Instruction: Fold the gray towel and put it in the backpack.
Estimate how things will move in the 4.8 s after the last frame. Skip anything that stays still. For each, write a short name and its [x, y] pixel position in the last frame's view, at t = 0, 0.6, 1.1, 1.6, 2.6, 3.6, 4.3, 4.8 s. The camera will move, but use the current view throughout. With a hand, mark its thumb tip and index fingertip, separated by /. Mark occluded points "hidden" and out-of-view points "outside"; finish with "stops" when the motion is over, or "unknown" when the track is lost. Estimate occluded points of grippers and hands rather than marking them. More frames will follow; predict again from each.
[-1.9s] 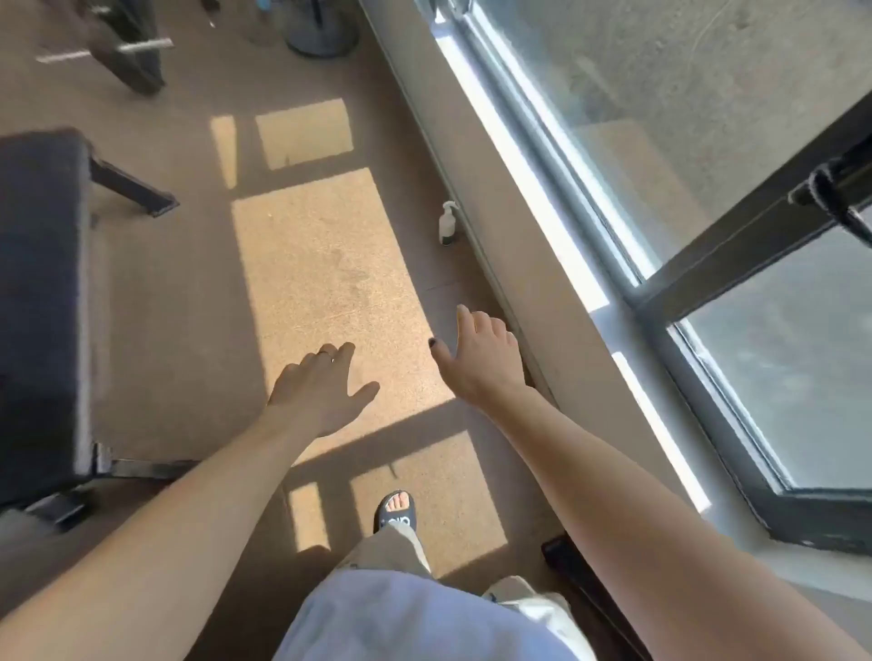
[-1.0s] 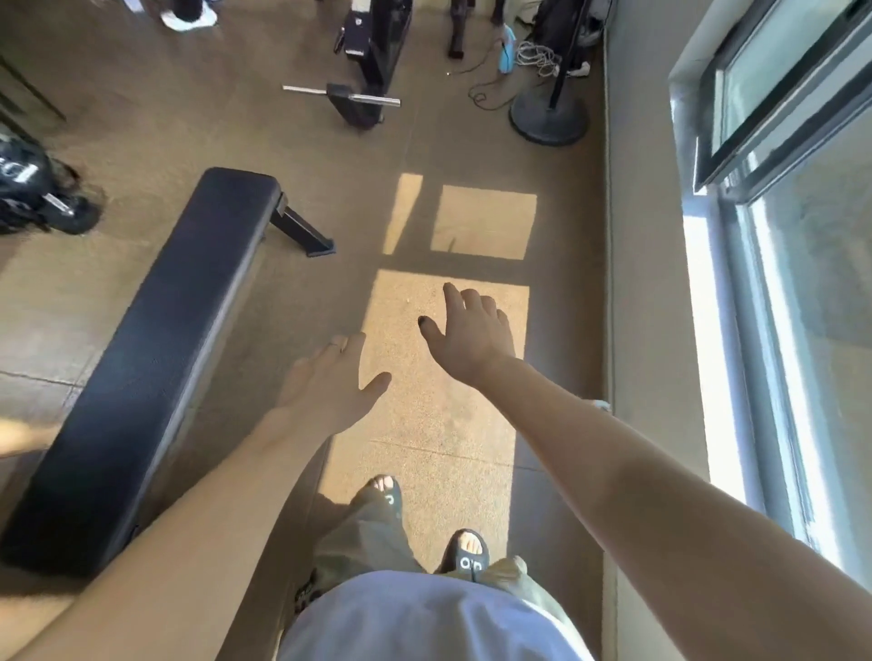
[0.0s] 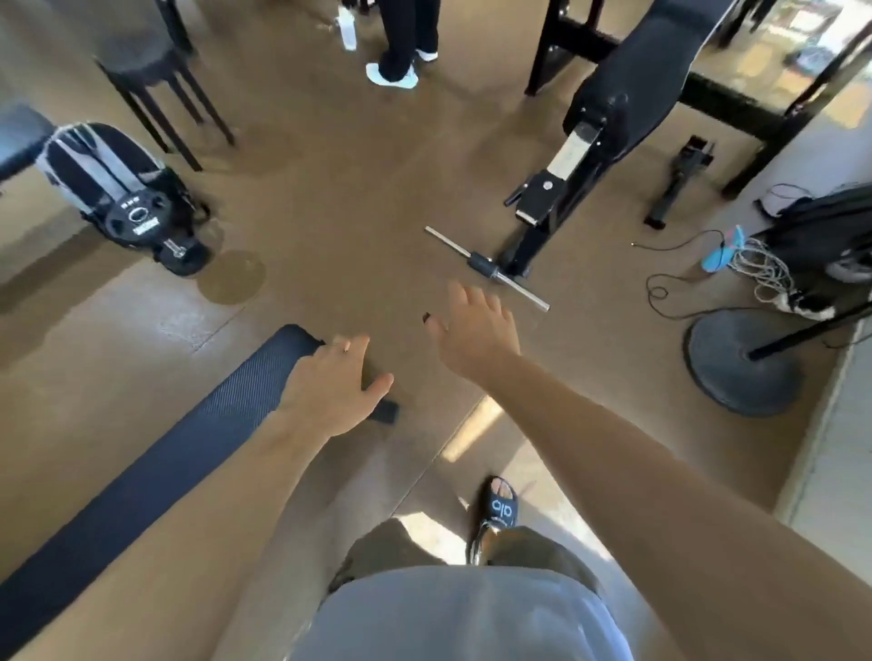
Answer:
left hand: [388, 372]/[363, 340] [303, 164]/[280, 162] [203, 61]/[179, 65] [49, 27]/[22, 37] outside outside outside outside
right hand: [435, 314]/[453, 297] [317, 102]/[327, 86] [203, 4]/outside outside outside outside outside outside

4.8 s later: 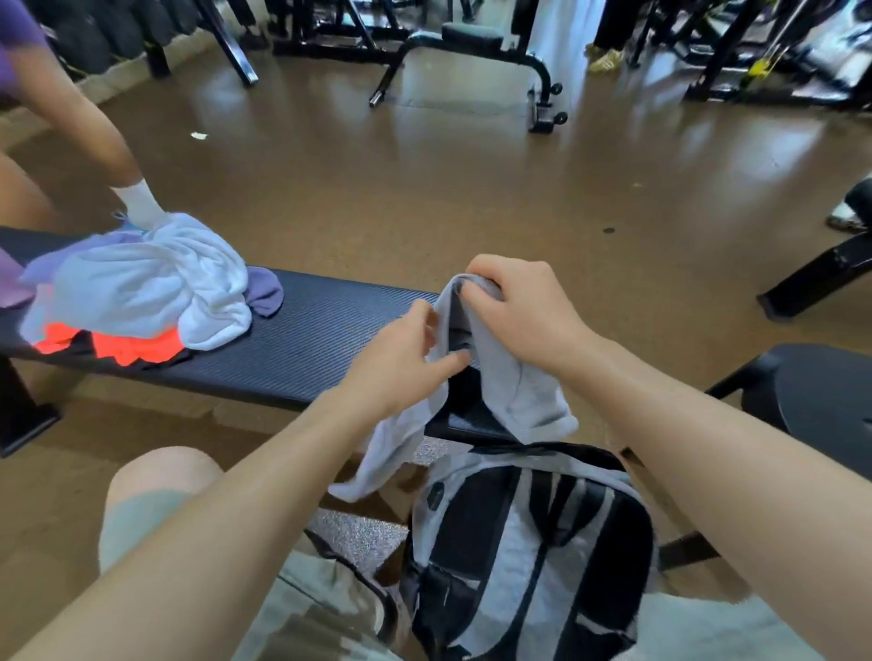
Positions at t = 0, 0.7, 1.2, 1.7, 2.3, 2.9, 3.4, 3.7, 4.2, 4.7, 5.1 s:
gray towel: [493, 368] [469, 347] [446, 408] [452, 415] [466, 407] [467, 400] [455, 396] [451, 395] [440, 393] [460, 394] [467, 393]
left hand: [471, 351]/[438, 334] [383, 287]/[375, 311] [458, 291]/[446, 316] [432, 320]/[448, 311] [473, 352]/[421, 354] [446, 358]/[427, 357] [436, 334]/[409, 345] [460, 307]/[444, 302] [433, 329]/[408, 332] [462, 339]/[444, 317] [470, 326]/[453, 326]
right hand: [471, 281]/[479, 300] [549, 314]/[555, 330] [458, 337]/[440, 331] [461, 305]/[438, 315] [500, 284]/[487, 294] [539, 303]/[549, 313] [568, 314]/[557, 319] [470, 328]/[465, 302] [484, 336]/[486, 334] [479, 330]/[480, 336] [486, 330]/[482, 325]

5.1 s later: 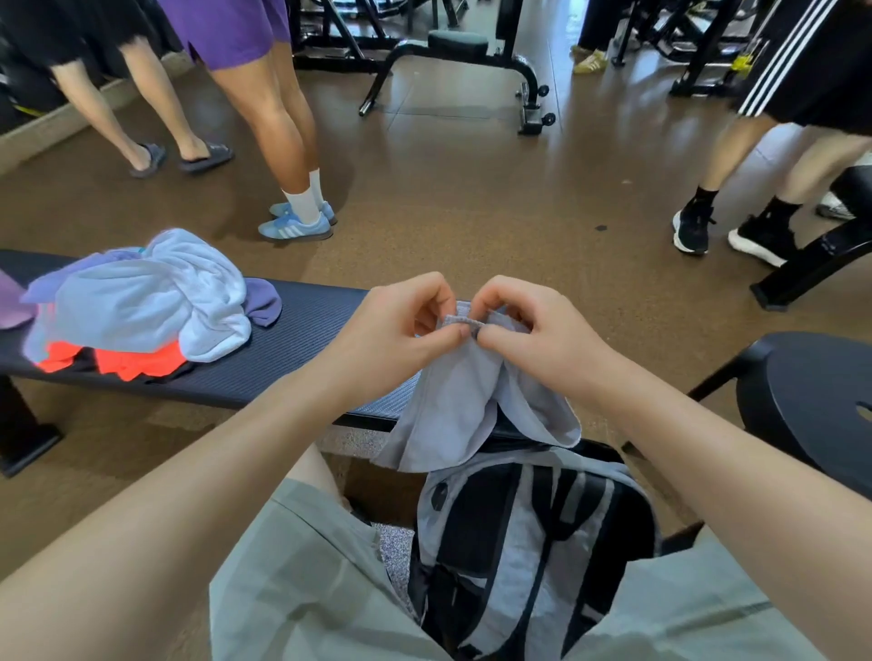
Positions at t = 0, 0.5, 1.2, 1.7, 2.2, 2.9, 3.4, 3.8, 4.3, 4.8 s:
gray towel: [463, 393] [470, 391] [503, 363] [491, 337] [468, 327] [459, 330] [470, 347] [454, 349] [474, 335] [482, 322]
left hand: [463, 327]/[446, 328] [464, 341]/[457, 344] [446, 400]/[420, 410] [365, 319]/[347, 330] [338, 278]/[321, 284] [309, 274]/[321, 269] [322, 293]/[333, 294] [319, 300]/[332, 301] [351, 287]/[334, 288] [364, 266]/[359, 267]
right hand: [479, 331]/[474, 326] [496, 331]/[492, 325] [519, 271]/[525, 273] [590, 252]/[593, 253] [605, 254]/[593, 231] [616, 261]/[605, 253] [641, 276]/[623, 267] [603, 277]/[592, 277] [621, 263]/[618, 267] [632, 250]/[607, 256]

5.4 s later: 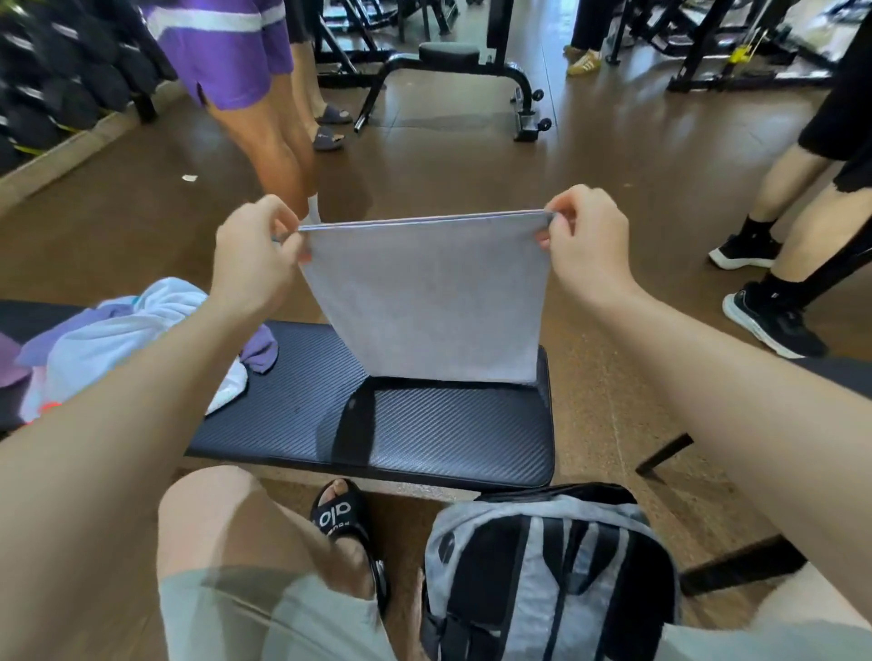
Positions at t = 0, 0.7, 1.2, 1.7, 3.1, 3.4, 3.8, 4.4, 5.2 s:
gray towel: [436, 297] [436, 406] [430, 412] [436, 415] [434, 413] [430, 407] stops
left hand: [296, 239]/[297, 235] [340, 482]/[335, 472] [367, 344]/[353, 332] [376, 344]/[371, 340] [342, 336]/[340, 322] [339, 365]/[333, 351] [338, 450]/[293, 424] [317, 483]/[322, 474] [468, 514]/[455, 485]
right hand: [567, 218]/[547, 218] [533, 467]/[529, 471] [459, 367]/[465, 366] [456, 379]/[465, 375] [457, 381]/[466, 376] [457, 375]/[465, 364] [524, 427]/[545, 408] [534, 477]/[540, 458] [512, 353]/[528, 338]

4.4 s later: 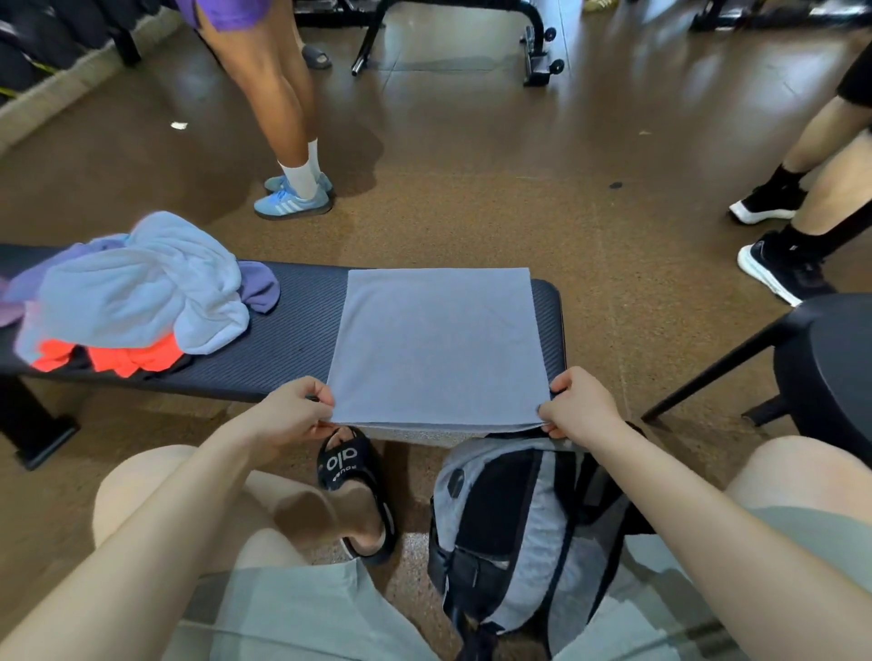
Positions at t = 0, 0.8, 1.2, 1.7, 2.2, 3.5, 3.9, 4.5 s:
gray towel: [439, 346] [437, 343] [436, 343] [478, 339] [480, 347] [470, 346] stops
left hand: [325, 418]/[330, 408] [480, 446]/[467, 417] [544, 449]/[519, 428] [537, 442]/[549, 441] [424, 370]/[401, 367] [371, 389]/[366, 393] [361, 391]/[357, 392] [365, 386]/[362, 385]
right hand: [547, 413]/[553, 394] [525, 290]/[541, 277] [522, 268]/[524, 275] [585, 265]/[584, 275] [574, 300]/[585, 279] [441, 419]/[432, 414] [457, 426]/[434, 422] [456, 452]/[428, 426]

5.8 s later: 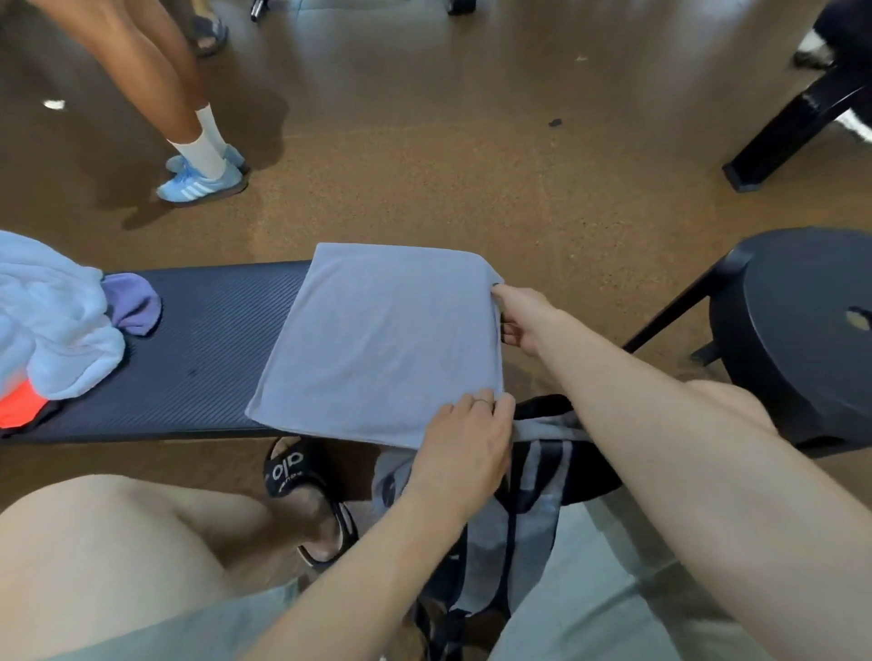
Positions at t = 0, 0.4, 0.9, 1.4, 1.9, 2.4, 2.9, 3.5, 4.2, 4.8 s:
gray towel: [388, 343] [389, 337] [340, 342] [333, 349] [321, 350] [326, 353] [331, 344] [338, 342] stops
left hand: [488, 462]/[491, 431] [468, 431]/[464, 421] [337, 416]/[355, 408] [272, 403]/[280, 396] [261, 399]/[265, 392] [268, 394]/[256, 382] [270, 340]/[258, 346] [282, 314]/[282, 323] [278, 331]/[276, 335] [271, 397]/[264, 372]
right hand: [486, 290]/[492, 300] [511, 277]/[512, 268] [376, 217]/[380, 203] [337, 244]/[341, 238] [324, 233]/[322, 222] [317, 236]/[332, 234] [353, 244]/[357, 245] [341, 240]/[351, 249] [341, 237]/[355, 244] [376, 239]/[397, 233]

